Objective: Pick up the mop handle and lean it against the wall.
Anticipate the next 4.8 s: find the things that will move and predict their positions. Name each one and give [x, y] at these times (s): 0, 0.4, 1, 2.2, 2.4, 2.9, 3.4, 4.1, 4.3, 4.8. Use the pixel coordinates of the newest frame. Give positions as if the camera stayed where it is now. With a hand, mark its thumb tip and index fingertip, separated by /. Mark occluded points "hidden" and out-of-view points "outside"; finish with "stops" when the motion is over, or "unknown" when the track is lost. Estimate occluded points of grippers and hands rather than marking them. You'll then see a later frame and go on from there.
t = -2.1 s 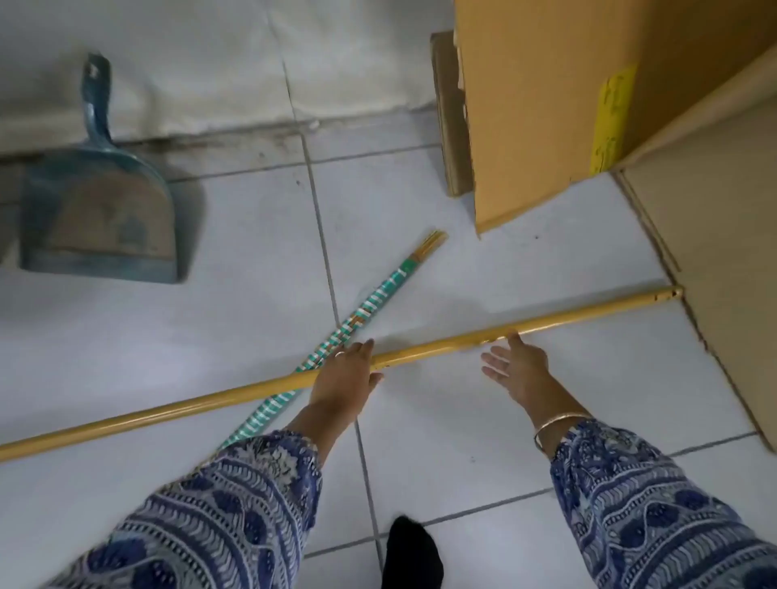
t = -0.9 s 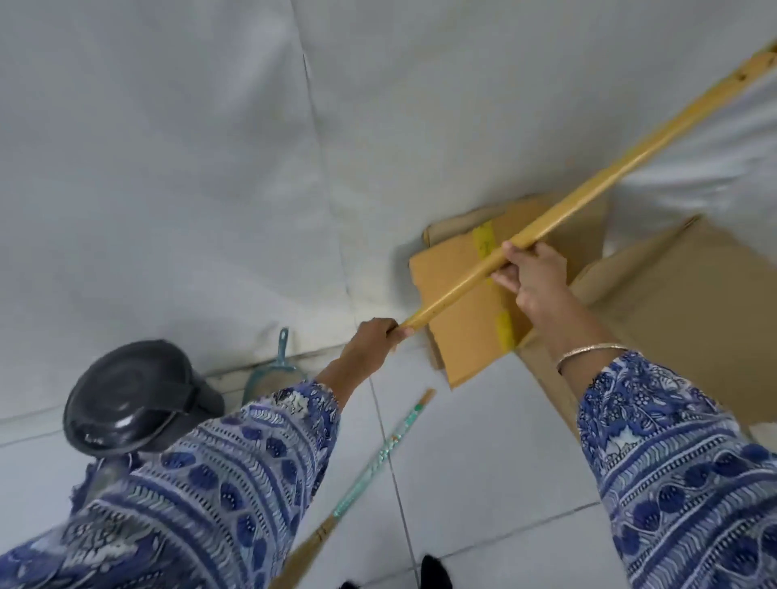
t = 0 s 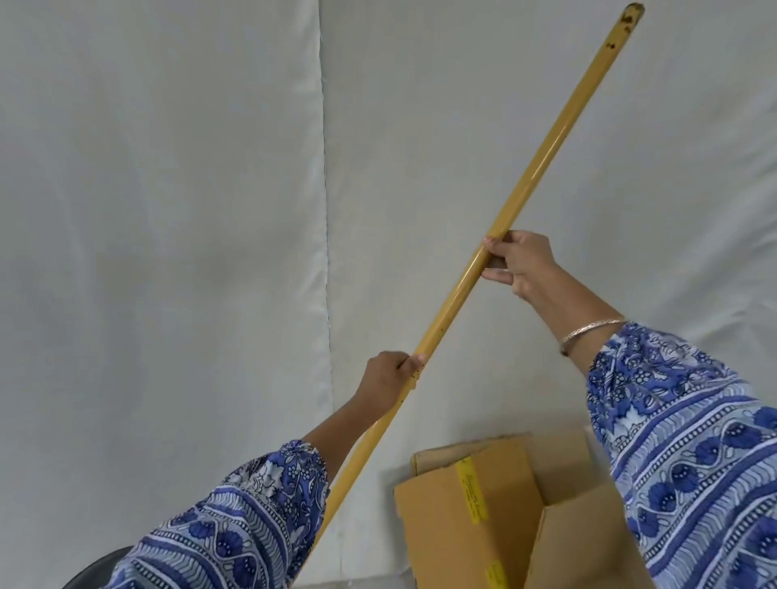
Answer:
blue flat mop with yellow handle: [413, 370] [555, 330] [694, 297] [697, 328] [695, 331] [685, 332] [667, 334] [633, 329] [632, 330] [639, 334]
left hand: [429, 347]/[421, 377] [574, 286]/[552, 320] [696, 268]/[684, 297] [652, 292]/[658, 307] [649, 293]/[656, 308] [642, 293]/[649, 308] [627, 302]/[634, 314] [600, 306]/[595, 309] [600, 307]/[597, 310] [608, 310]/[586, 307]
right hand: [489, 235]/[490, 236] [648, 133]/[652, 134] [719, 146]/[708, 145] [661, 211]/[645, 210] [660, 214]/[644, 212] [654, 215]/[639, 212] [636, 226]/[628, 225] [603, 227]/[597, 228] [604, 230]/[594, 230] [616, 240]/[605, 239]

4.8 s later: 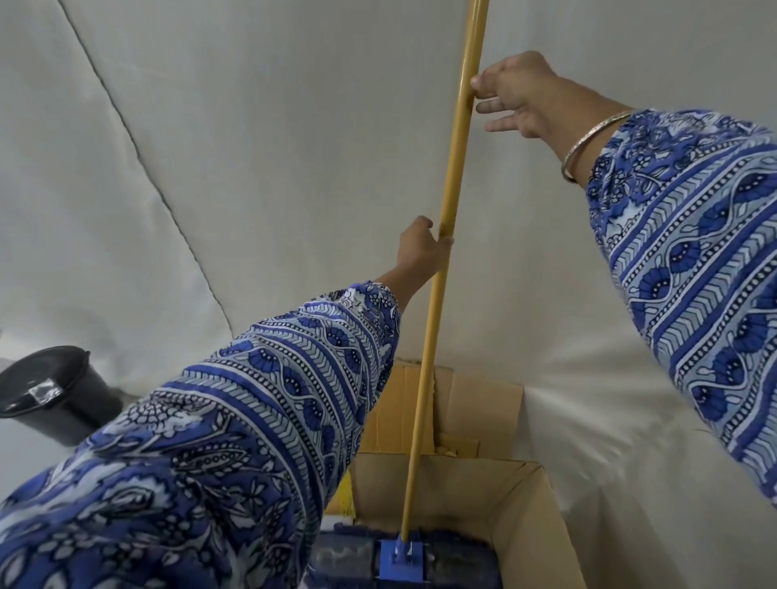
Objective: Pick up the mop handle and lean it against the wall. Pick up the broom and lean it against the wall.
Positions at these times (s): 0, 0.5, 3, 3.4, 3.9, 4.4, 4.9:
blue flat mop with yellow handle: [438, 291] [409, 339] stops
straw broom with green striped handle: hidden [146, 530] outside [96, 527] [177, 463] [393, 530] [497, 547]
left hand: [445, 238]/[425, 225] [241, 275]/[232, 262] [96, 574]/[106, 564] [42, 509]/[47, 503] [101, 487]/[97, 475] [352, 578]/[354, 560] [493, 560]/[493, 553]
right hand: [471, 86]/[476, 87] [301, 165]/[292, 163] [174, 528]/[179, 528] [108, 453]/[108, 451] [96, 396]/[93, 392] [364, 480]/[378, 474] [519, 494]/[524, 486]

